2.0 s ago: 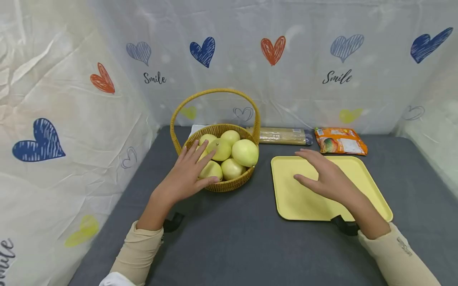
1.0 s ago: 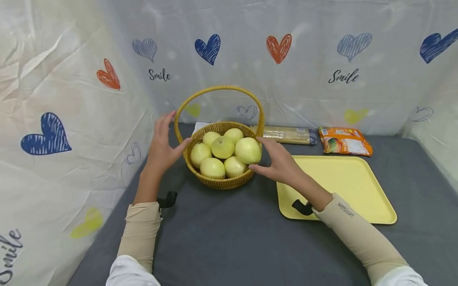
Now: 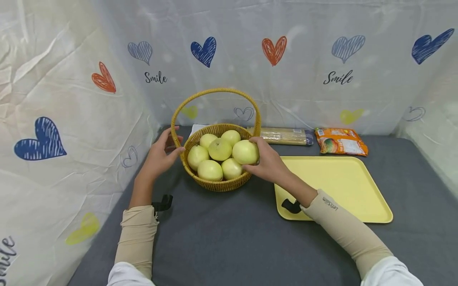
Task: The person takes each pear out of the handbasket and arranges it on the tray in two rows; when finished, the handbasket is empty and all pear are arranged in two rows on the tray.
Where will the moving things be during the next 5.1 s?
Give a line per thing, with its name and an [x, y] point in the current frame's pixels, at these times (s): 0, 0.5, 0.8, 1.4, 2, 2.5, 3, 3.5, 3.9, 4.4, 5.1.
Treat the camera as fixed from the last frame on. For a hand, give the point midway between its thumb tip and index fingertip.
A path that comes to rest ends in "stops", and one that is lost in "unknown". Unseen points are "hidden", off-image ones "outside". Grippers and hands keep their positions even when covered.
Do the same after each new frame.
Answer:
pale green pear: [245, 153] [250, 150] [255, 148] [276, 148] [280, 155] stops
right hand: [244, 154] [247, 148] [253, 146] [273, 144] [276, 150] [277, 153] [278, 152] [274, 150] [264, 145] [233, 153] [220, 147]

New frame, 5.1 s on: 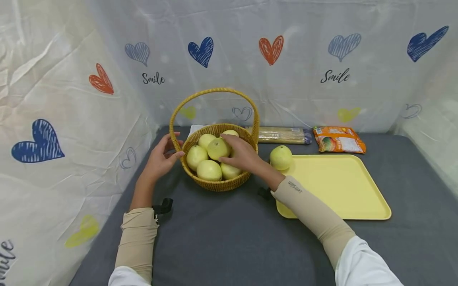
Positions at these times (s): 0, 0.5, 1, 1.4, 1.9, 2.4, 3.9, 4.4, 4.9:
pale green pear: [218, 149] [218, 149] [219, 149] [219, 149] [220, 148] [228, 149] [264, 155] [280, 153] [296, 148]
right hand: [218, 147] [217, 148] [217, 147] [218, 147] [220, 146] [228, 145] [266, 151] [283, 148] [300, 143]

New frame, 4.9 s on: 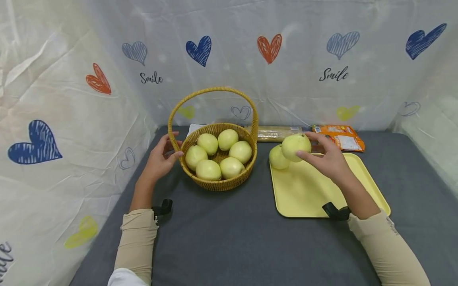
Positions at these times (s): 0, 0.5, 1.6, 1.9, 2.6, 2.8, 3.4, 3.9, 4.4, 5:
pale green pear: [296, 147] [304, 148] [304, 156] stops
right hand: [299, 142] [307, 142] [305, 150] [305, 151] [292, 144] [267, 145] [222, 169] [222, 171] [223, 158] [224, 156]

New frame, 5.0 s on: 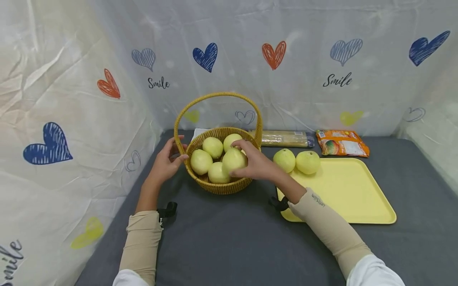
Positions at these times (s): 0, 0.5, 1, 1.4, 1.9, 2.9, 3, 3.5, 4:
pale green pear: [235, 162] [238, 162] [244, 160] [249, 160] [263, 158] [312, 145] [316, 144] [335, 143] [334, 153]
right hand: [229, 159] [231, 159] [239, 157] [245, 156] [260, 155] [311, 141] [317, 139] [335, 136] [331, 148]

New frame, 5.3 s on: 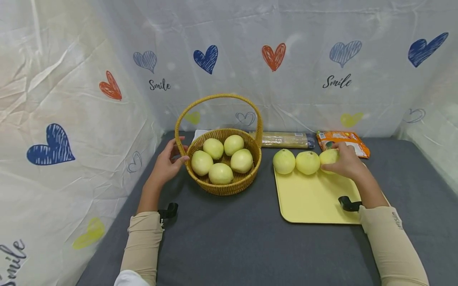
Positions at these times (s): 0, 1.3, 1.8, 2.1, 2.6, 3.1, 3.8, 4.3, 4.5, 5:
pale green pear: [220, 174] [220, 174] [220, 174] [220, 174] [220, 172] [219, 171] [220, 162] [223, 161] [227, 160] [241, 157]
right hand: [326, 158] [291, 154] [233, 173] [223, 177] [217, 173] [214, 171] [217, 160] [222, 158] [225, 156] [240, 153]

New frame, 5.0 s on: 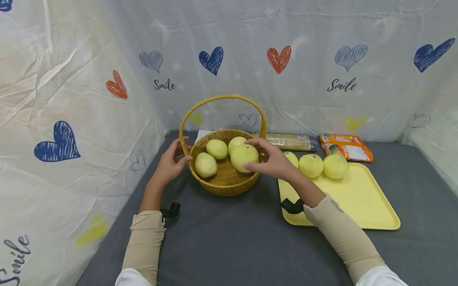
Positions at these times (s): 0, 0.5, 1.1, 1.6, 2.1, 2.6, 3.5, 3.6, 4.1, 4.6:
pale green pear: [245, 158] [264, 156] [294, 152] [329, 147] [364, 148] [371, 157] [360, 168] stops
right hand: [244, 154] [264, 152] [294, 148] [329, 143] [365, 140] [373, 149] [362, 160] [362, 160] [361, 160] [355, 151]

